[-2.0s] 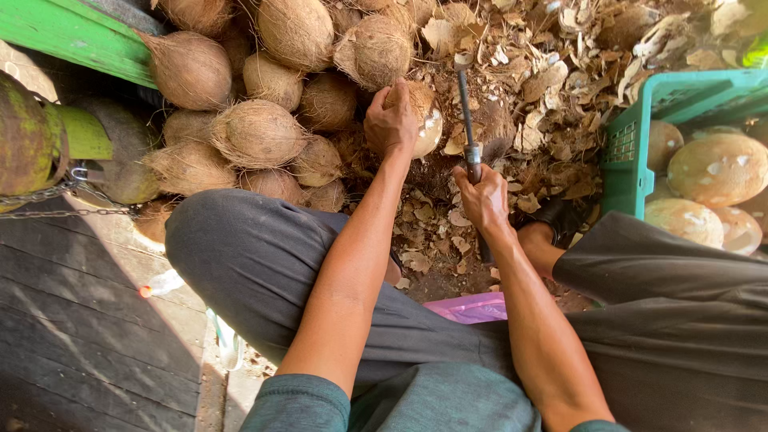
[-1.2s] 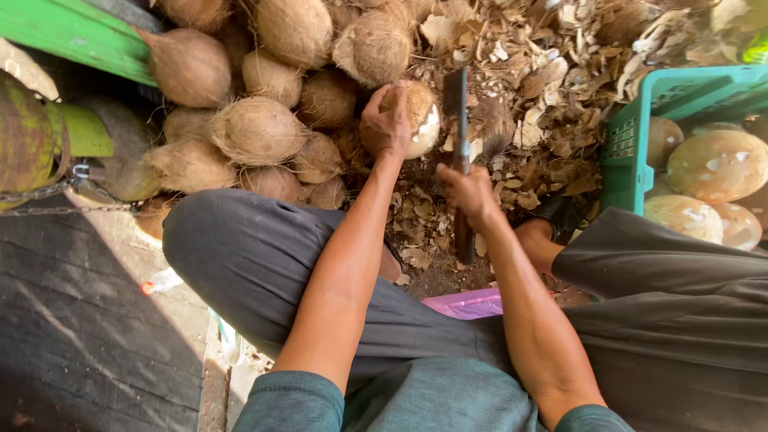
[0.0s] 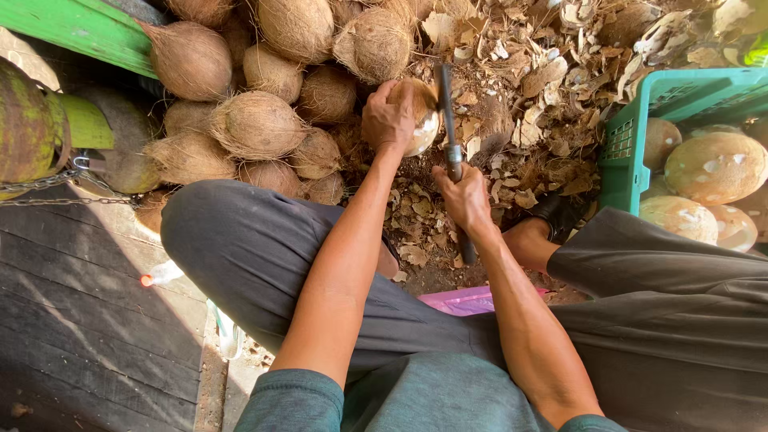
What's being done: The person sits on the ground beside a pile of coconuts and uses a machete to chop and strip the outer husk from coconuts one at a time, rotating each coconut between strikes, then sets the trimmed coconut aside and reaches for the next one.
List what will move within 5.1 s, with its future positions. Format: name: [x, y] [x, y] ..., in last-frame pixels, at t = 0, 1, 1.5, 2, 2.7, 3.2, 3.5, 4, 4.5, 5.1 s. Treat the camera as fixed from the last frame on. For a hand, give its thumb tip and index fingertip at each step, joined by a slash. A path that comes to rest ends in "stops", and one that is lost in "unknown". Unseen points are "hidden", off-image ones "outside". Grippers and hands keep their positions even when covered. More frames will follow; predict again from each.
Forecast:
machete with dark handle: [455, 157] [469, 129] [457, 148] [472, 133] [449, 169] [476, 138] [463, 141] [474, 141] [459, 156] [462, 155]
left hand: [409, 78]/[396, 83] [397, 81]/[398, 98] [401, 81]/[395, 90] [406, 91]/[389, 88] [403, 92]/[388, 91] [407, 85]/[388, 77] [405, 91]/[386, 87] [406, 93]/[382, 90] [414, 94]/[381, 85] [396, 88]/[376, 105]
right hand: [445, 162]/[451, 176] [445, 149]/[457, 170] [440, 154]/[453, 174] [451, 155]/[458, 168] [434, 179]/[438, 185] [452, 158]/[462, 172] [444, 160]/[454, 177] [454, 162]/[461, 175] [441, 171]/[451, 181] [449, 172]/[456, 180]

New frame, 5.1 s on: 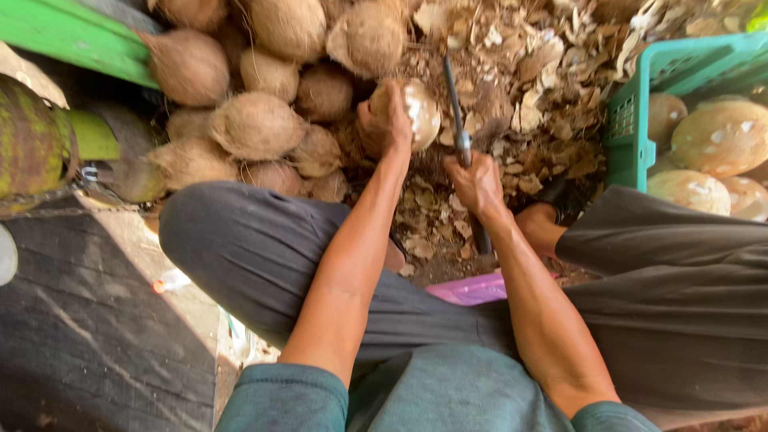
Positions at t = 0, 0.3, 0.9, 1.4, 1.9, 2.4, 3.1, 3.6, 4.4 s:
machete with dark handle: [463, 146] [457, 151] [461, 146] [462, 139] [461, 130] [475, 120] [452, 157] [480, 126] [467, 150]
left hand: [393, 83]/[374, 102] [397, 84]/[379, 100] [396, 78]/[365, 101] [405, 65]/[394, 77] [402, 68]/[394, 82] [398, 74]/[391, 84] [397, 82]/[387, 90] [390, 79]/[378, 79] [399, 82]/[386, 90]
right hand: [451, 164]/[458, 172] [446, 169]/[454, 181] [450, 168]/[461, 171] [449, 151]/[463, 170] [446, 147]/[458, 167] [451, 142]/[461, 160] [439, 169]/[442, 178] [460, 149]/[468, 164] [456, 170]/[467, 180]

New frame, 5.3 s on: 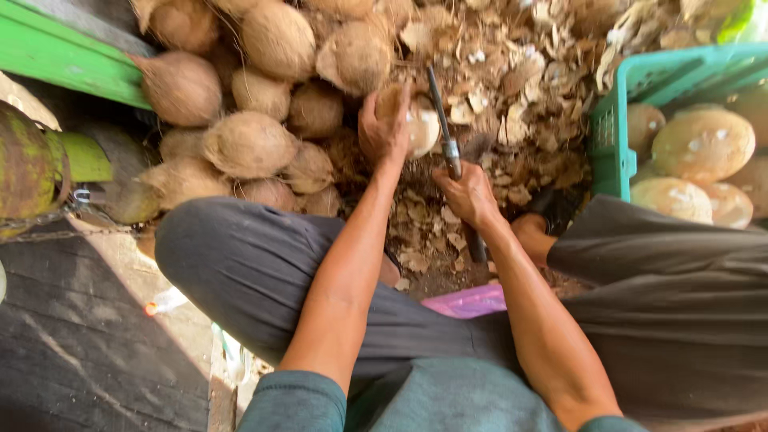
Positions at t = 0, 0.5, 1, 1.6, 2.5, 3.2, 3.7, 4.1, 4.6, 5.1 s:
partly peeled coconut: [409, 120] [405, 127] [407, 125] [393, 124] [409, 128] [407, 131] [401, 134] [401, 138] [398, 125] [403, 128]
machete with dark handle: [451, 155] [458, 166] [456, 167] [470, 138] [470, 130] [460, 145] [453, 155] [453, 169] [474, 137] [454, 151]
left hand: [407, 90]/[379, 87] [403, 98]/[383, 94] [400, 99]/[385, 100] [413, 111]/[378, 94] [392, 89]/[397, 114] [392, 85]/[394, 118] [390, 91]/[390, 113] [395, 90]/[390, 108] [398, 100]/[382, 94] [396, 92]/[383, 111]
right hand: [436, 165]/[450, 180] [449, 181]/[454, 190] [442, 181]/[448, 188] [455, 156]/[466, 164] [446, 155]/[460, 178] [443, 157]/[461, 179] [440, 174]/[453, 186] [435, 182]/[448, 192] [449, 156]/[460, 169] [438, 172]/[454, 187]

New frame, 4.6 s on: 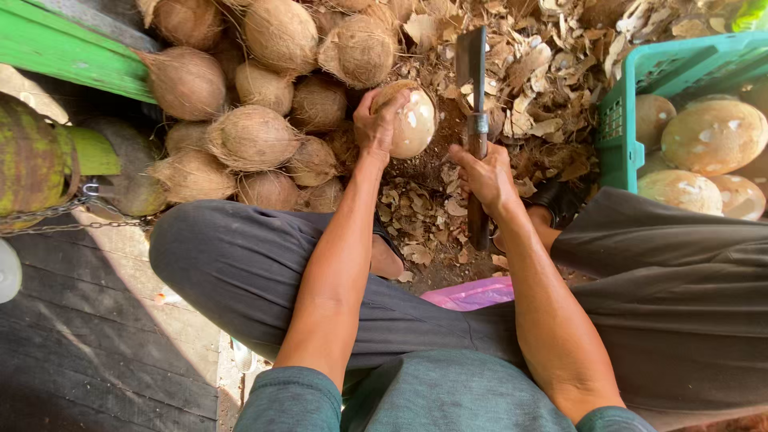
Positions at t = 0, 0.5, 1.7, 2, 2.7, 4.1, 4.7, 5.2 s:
machete with dark handle: [479, 130] [458, 145] [466, 153] [484, 124] [462, 138] [458, 153] [464, 152] [457, 156]
left hand: [402, 93]/[386, 88] [400, 85]/[388, 105] [409, 92]/[392, 101] [409, 86]/[396, 94] [398, 77]/[395, 89] [392, 84]/[388, 105] [394, 85]/[382, 108] [407, 82]/[369, 92]
right hand: [453, 150]/[465, 162] [443, 166]/[459, 181] [451, 174]/[461, 185] [458, 150]/[466, 168] [444, 159]/[457, 175] [450, 166]/[461, 182] [450, 170]/[460, 184] [441, 175]/[447, 184]

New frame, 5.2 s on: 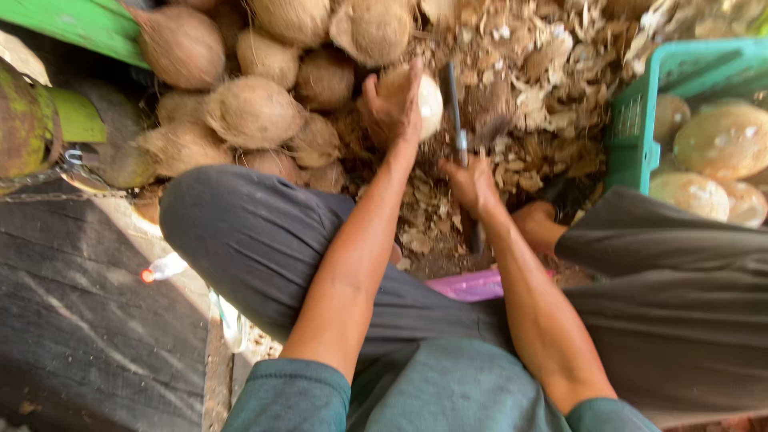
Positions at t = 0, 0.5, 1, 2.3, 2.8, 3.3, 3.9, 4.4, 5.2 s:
machete with dark handle: [462, 148] [463, 149] [476, 131] [477, 136] [459, 139] [460, 130] [480, 124] [511, 116] [507, 111]
left hand: [417, 67]/[376, 74] [404, 75]/[386, 86] [396, 63]/[401, 87] [400, 62]/[407, 86] [398, 60]/[403, 88] [402, 64]/[401, 87] [403, 60]/[404, 85] [411, 63]/[408, 79] [402, 69]/[395, 74]
right hand: [444, 167]/[450, 176] [445, 168]/[457, 181] [455, 148]/[472, 166] [453, 147]/[462, 167] [442, 152]/[460, 173] [444, 147]/[460, 166] [458, 145]/[470, 160] [468, 131]/[476, 151] [482, 131]/[489, 139]

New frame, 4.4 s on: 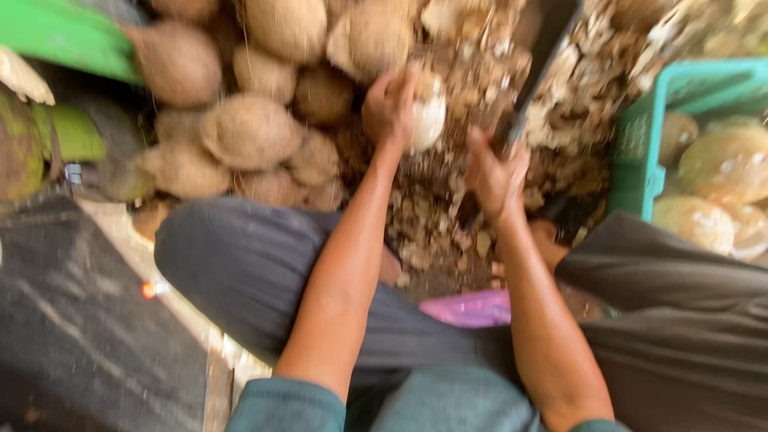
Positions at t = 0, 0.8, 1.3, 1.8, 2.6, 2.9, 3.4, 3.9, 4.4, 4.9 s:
partly peeled coconut: [413, 110] [416, 106] [432, 99] [426, 99] [414, 108] [420, 106] [414, 104] stops
machete with dark handle: [514, 125] [510, 120] [497, 131] [488, 137] [499, 131] [469, 145] [474, 150] [479, 130] [476, 136] [464, 151]
left hand: [412, 68]/[408, 82] [403, 73]/[396, 77] [427, 56]/[411, 74] [436, 56]/[418, 61] [408, 66]/[399, 79] [410, 61]/[397, 73] [422, 63]/[409, 69] [414, 63]/[389, 67] [407, 52]/[403, 75] [403, 52]/[399, 77]
right hand: [469, 140]/[477, 160] [483, 140]/[491, 148] [475, 147]/[483, 163] [466, 159]/[475, 176] [474, 149]/[481, 163] [458, 158]/[465, 174] [458, 164]/[469, 179] [456, 150]/[471, 166] [451, 150]/[460, 167] [444, 164]/[453, 177]

